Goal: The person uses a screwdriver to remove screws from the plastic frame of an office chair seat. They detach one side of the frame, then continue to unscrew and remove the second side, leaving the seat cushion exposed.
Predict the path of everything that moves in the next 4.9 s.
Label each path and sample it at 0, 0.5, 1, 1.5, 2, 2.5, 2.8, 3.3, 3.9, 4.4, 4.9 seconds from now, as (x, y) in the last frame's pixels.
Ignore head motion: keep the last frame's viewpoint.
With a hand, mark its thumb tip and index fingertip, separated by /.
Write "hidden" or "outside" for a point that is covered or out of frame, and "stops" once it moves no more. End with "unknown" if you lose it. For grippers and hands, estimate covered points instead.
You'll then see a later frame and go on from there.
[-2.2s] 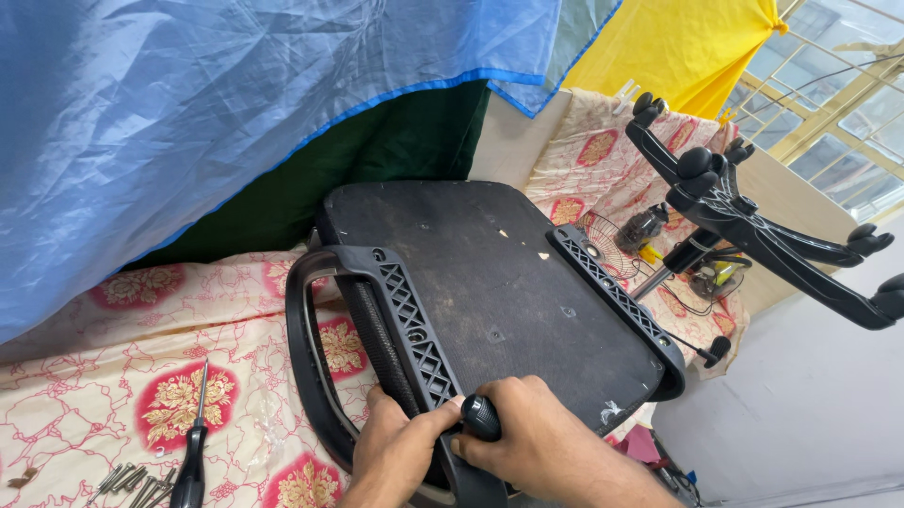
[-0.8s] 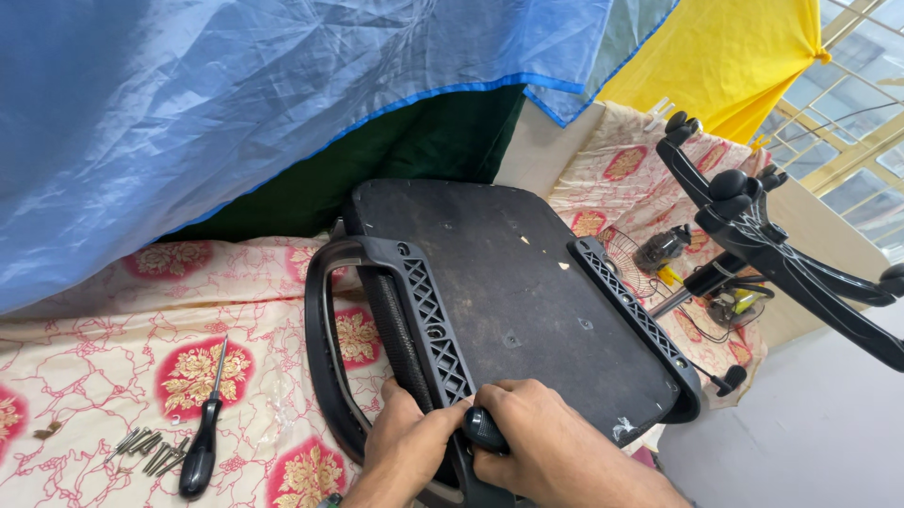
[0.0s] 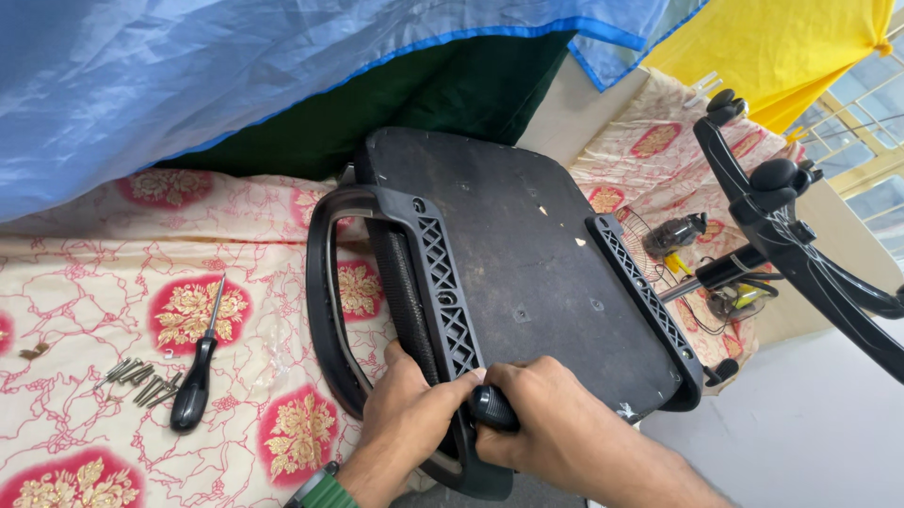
black-handled screwdriver: (490, 406) (480, 321) (163, 341) (170, 347) (241, 210) (600, 311) (655, 242) hidden hidden hidden hidden
black plastic loop armrest: (410, 310) (408, 326) (407, 293) (418, 283) (409, 337) (419, 308) (419, 301) (458, 296) (446, 293) (442, 283) (429, 282)
black office chair seat: (530, 282) (530, 282) (530, 282) (530, 282) (530, 282) (510, 291) (504, 295) (517, 288) (520, 294) (525, 284) (491, 289)
left hand: (479, 375)/(411, 357) (480, 388)/(415, 363) (473, 385)/(444, 358) (476, 390)/(445, 361) (486, 379)/(419, 359) (479, 355)/(429, 349) (465, 356)/(422, 337) (490, 337)/(454, 331) (498, 326)/(435, 320) (482, 319)/(437, 306) (471, 330)/(427, 308)
right hand: (485, 432)/(493, 409) (455, 362)/(464, 359) (187, 359)/(179, 343) (194, 361)/(185, 352) (211, 250)/(217, 212) (557, 256)/(563, 267) (628, 240)/(648, 268) (633, 251)/(608, 273) (621, 255)/(609, 267) (626, 256)/(611, 260) (621, 247)/(607, 254)

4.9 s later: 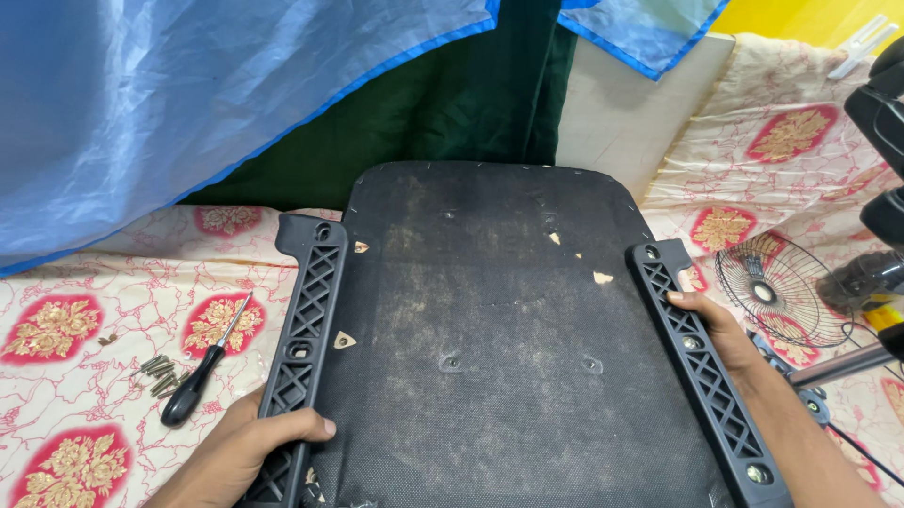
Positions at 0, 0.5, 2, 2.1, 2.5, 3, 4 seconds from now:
black plastic loop armrest: (299, 353) (322, 361) (116, 384) (122, 391) (134, 392) (134, 395) (136, 461)
black office chair seat: (506, 346) (512, 353) (504, 357) (498, 357) (498, 360) (497, 365) (490, 364)
left hand: (324, 422)/(317, 381) (344, 442)/(338, 370) (227, 448)/(180, 432) (232, 448)/(181, 445) (244, 449)/(203, 447) (251, 432)/(196, 449) (360, 343)/(345, 390)
right hand: (672, 301)/(653, 311) (668, 302)/(648, 310) (640, 310)/(628, 326) (642, 311)/(630, 326) (641, 313)/(629, 329) (641, 312)/(628, 327) (630, 288)/(629, 316)

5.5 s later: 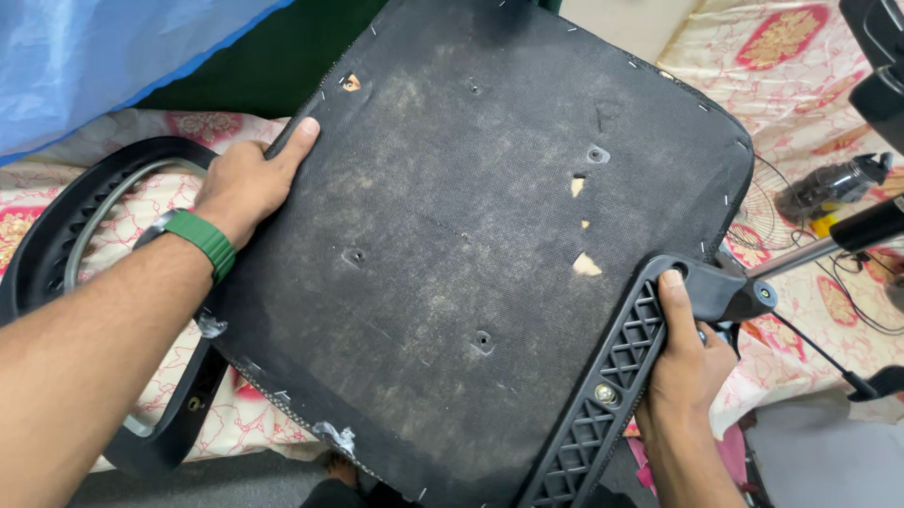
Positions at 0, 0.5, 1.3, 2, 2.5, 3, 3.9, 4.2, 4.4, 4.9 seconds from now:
black-handled screwdriver: hidden (597, 459) (571, 499) outside outside (709, 317) hidden hidden hidden hidden
black office chair seat: (473, 247) (447, 277) (419, 290) (422, 295) (421, 297) (419, 304) (429, 298) (426, 293) (415, 295) (399, 307)
left hand: (313, 127)/(276, 160) (348, 126)/(311, 142) (382, 139)/(350, 152) (399, 151)/(351, 179) (400, 152)/(352, 191) (401, 156)/(359, 185) (286, 400)/(242, 434) (282, 366)/(245, 425) (279, 352)/(235, 421) (225, 350)/(178, 396)
right hand: (672, 280)/(651, 295) (618, 361)/(613, 377) (604, 407)/(546, 419) (595, 425)/(552, 474) (587, 429)/(549, 474) (566, 293)/(622, 255) (560, 281)/(605, 280) (555, 265)/(603, 280) (551, 251)/(596, 276) (557, 284)/(606, 307)

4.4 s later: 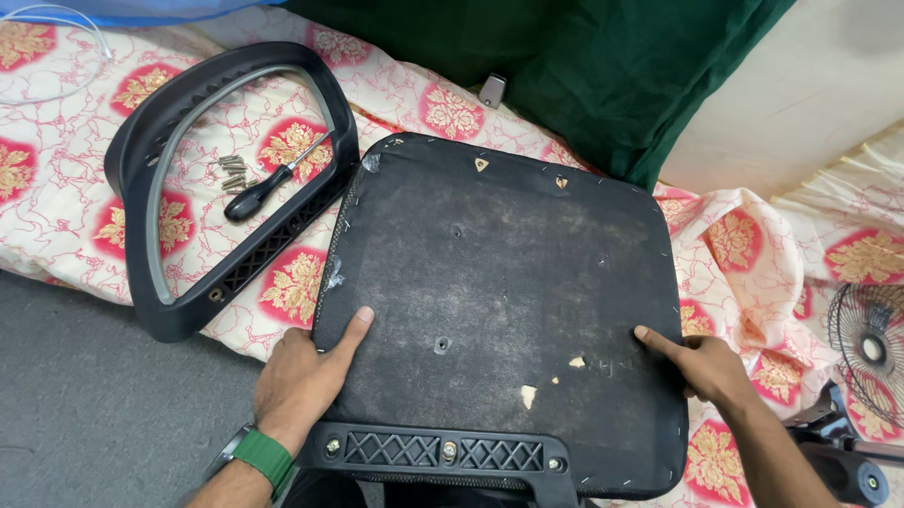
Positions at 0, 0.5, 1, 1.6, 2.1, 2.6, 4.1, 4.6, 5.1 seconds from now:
black-handled screwdriver: hidden hidden hidden hidden hidden (571, 346) (357, 391) (319, 400) (303, 405)
black office chair seat: (497, 313) (480, 320) (477, 323) (490, 323) (482, 329) (482, 328) (482, 322) stops
left hand: (370, 315)/(309, 345) (330, 294)/(277, 303) (341, 298)/(276, 321) (335, 324)/(282, 312) (315, 369)/(218, 396) (280, 383)/(312, 414) (266, 382)/(347, 402) (267, 393)/(345, 405) (270, 390)/(338, 412)
right hand: (642, 333)/(673, 377) (633, 368)/(667, 413) (631, 364)/(654, 404) (641, 330)/(680, 342) (570, 297)/(590, 360) (518, 335)/(541, 354) (339, 398)/(354, 333) (297, 410)/(307, 342) (268, 426)/(279, 350)

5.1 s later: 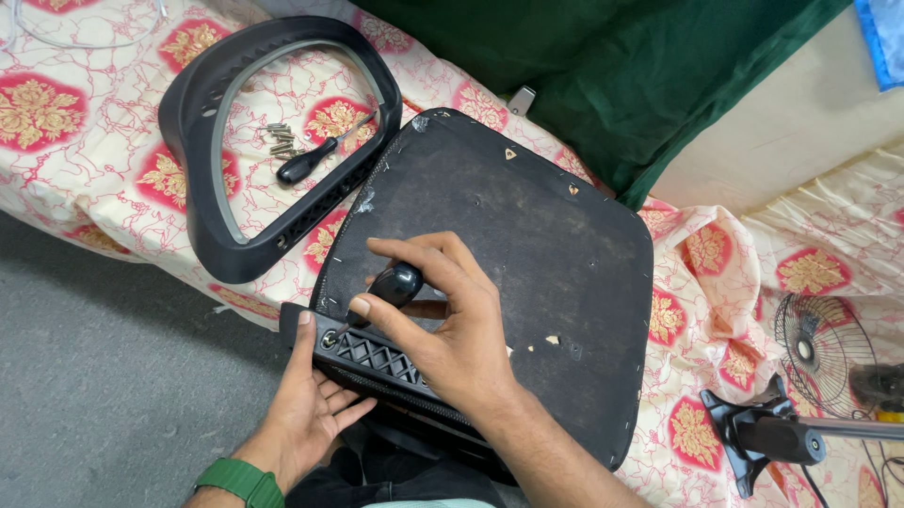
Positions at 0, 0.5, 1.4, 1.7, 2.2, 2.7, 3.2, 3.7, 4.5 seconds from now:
black-handled screwdriver: (384, 292) (345, 318) (354, 326) (361, 326) (372, 317) (369, 307) (366, 301) (362, 302) hidden
left hand: (300, 319)/(347, 358) (307, 314)/(347, 346) (302, 316)/(345, 355) (302, 319)/(341, 350) (302, 318)/(341, 354) (298, 318)/(340, 363) (293, 319)/(336, 359) (295, 320)/(343, 363) (310, 309)/(279, 326)
right hand: (356, 304)/(368, 246) (322, 350)/(314, 263) (322, 348)/(337, 280) (330, 347)/(340, 278) (344, 338)/(361, 256) (334, 317)/(354, 256) (337, 315)/(348, 254) (331, 317)/(331, 250) (320, 307)/(386, 327)

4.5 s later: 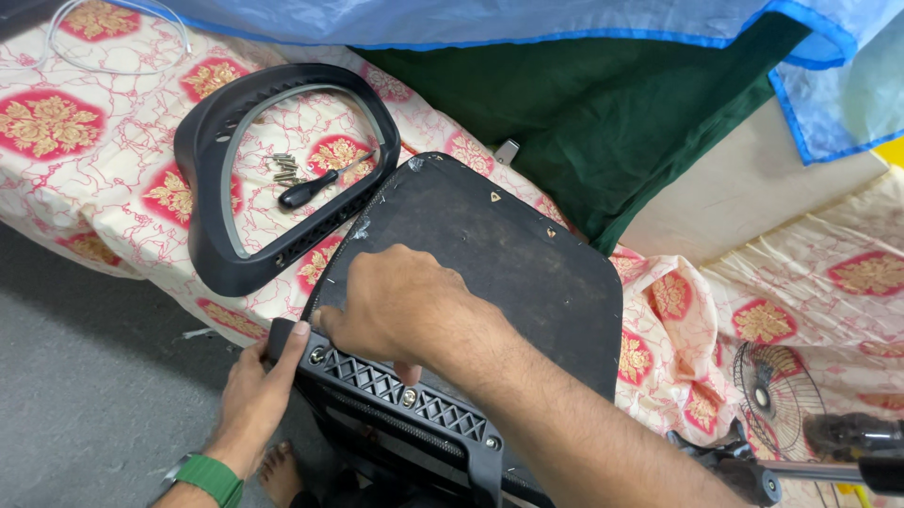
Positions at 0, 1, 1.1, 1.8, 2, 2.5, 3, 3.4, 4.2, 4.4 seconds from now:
black-handled screwdriver: hidden hidden hidden (346, 303) (350, 305) (329, 324) (343, 316) (353, 320) (340, 358) (343, 356)
black office chair seat: (487, 296) (482, 292) (485, 291) (490, 315) stops
left hand: (305, 325)/(270, 342) (311, 311)/(282, 340) (309, 316)/(281, 340) (334, 354)/(328, 336) (336, 356)/(331, 341) (331, 354)/(329, 337) (333, 358)/(334, 327) (339, 354)/(340, 330) (345, 377)/(339, 358) (344, 369)/(338, 353)
right hand: (327, 316)/(384, 340) (339, 345)/(353, 320) (344, 344)/(354, 319) (306, 305)/(356, 298) (304, 303)/(354, 309) (316, 343)/(330, 308) (307, 338)/(343, 297) (323, 328)/(356, 289) (309, 383)/(316, 319) (322, 383)/(333, 305)

